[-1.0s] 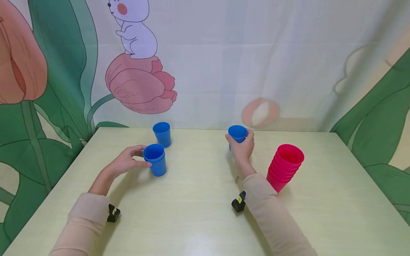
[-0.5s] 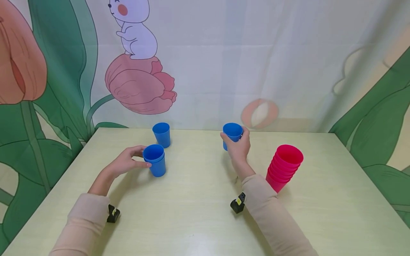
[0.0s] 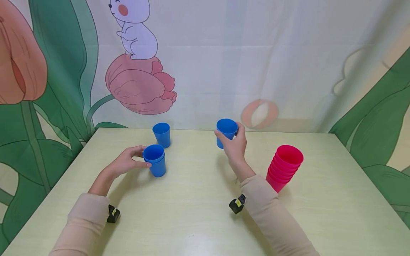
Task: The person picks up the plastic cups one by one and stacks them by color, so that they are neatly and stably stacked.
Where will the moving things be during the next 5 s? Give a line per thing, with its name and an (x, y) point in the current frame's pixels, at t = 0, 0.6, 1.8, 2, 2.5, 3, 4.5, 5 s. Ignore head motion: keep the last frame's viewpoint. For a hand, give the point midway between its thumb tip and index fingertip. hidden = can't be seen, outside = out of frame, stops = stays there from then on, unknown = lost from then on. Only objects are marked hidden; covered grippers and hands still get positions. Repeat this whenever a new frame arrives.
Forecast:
blue plastic cup: (226, 132) (211, 131) (173, 135) (169, 135) (160, 138) (158, 142) (153, 152) (152, 152)
left hand: (156, 154) (156, 154) (156, 154) (156, 154) (156, 153) (156, 154) (155, 153) (154, 144)
right hand: (224, 126) (210, 124) (176, 128) (172, 128) (164, 132) (161, 138) (163, 146) (174, 136)

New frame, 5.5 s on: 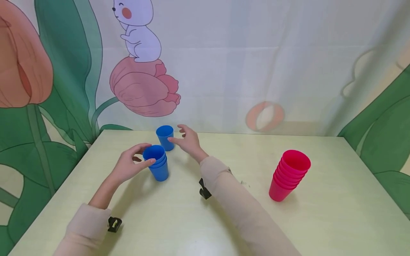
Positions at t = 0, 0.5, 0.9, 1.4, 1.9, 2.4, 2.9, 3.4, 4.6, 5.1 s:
blue plastic cup: (165, 137) (165, 137) (169, 135) (167, 136) (166, 137) (169, 138) (175, 139) (178, 142) (171, 137) (165, 136)
right hand: (176, 131) (172, 129) (171, 130) (169, 131) (168, 131) (171, 131) (177, 131) (180, 133) (176, 127) (170, 126)

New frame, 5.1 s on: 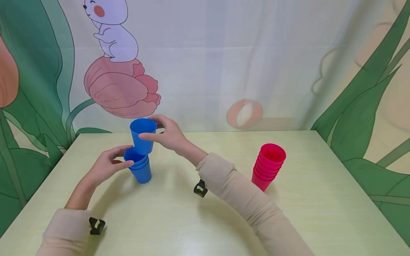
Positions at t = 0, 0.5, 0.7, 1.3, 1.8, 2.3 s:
blue plastic cup: (143, 136) (137, 139) (135, 142) (135, 150) stops
right hand: (149, 127) (144, 130) (142, 133) (141, 144) (141, 148) unknown

